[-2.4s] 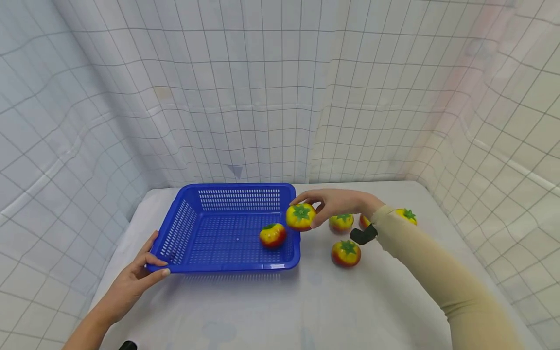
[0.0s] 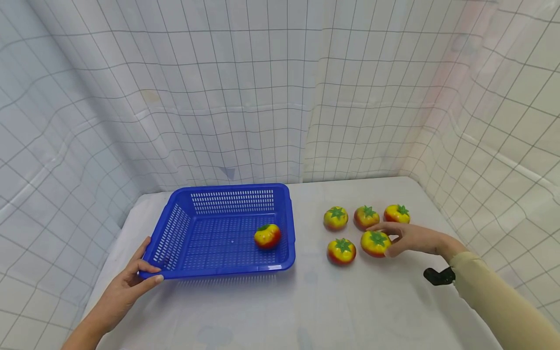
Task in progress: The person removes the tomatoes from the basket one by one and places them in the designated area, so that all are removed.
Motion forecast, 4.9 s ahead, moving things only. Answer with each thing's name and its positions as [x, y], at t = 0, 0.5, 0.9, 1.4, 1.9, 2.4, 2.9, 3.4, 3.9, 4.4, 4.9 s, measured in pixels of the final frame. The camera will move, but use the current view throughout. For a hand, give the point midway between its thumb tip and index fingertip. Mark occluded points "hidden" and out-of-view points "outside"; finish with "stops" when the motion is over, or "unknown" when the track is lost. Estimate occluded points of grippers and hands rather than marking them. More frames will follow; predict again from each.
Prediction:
right hand: [370, 243] [371, 244] [370, 246] [370, 246] [369, 246] [371, 244] [379, 239] [375, 223] [337, 209] [291, 204] [264, 207]

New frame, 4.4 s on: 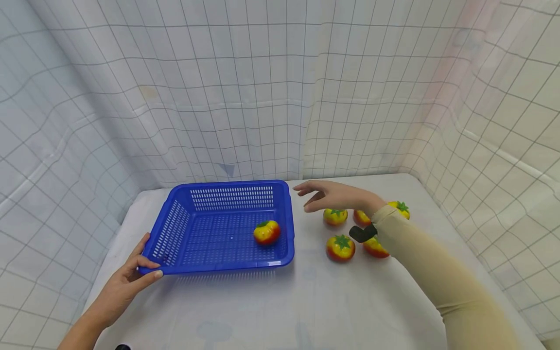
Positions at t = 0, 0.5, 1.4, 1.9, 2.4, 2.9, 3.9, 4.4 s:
yellow-red tomato with green stem: [267, 232] [267, 232] [267, 232] [267, 233] [266, 233] [258, 238] [259, 241] [255, 238]
right hand: [291, 200] [263, 204] [250, 216] [253, 222] [256, 229] [251, 236] stops

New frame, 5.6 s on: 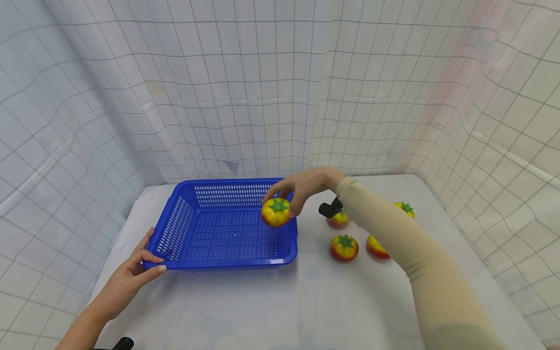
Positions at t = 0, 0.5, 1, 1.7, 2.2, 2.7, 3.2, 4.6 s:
yellow-red tomato with green stem: [277, 212] [298, 207] [316, 207] [331, 211] [347, 213] [365, 218] [381, 222] [413, 232]
right hand: [268, 210] [291, 204] [309, 205] [326, 209] [341, 211] [359, 217] [373, 220] [408, 228]

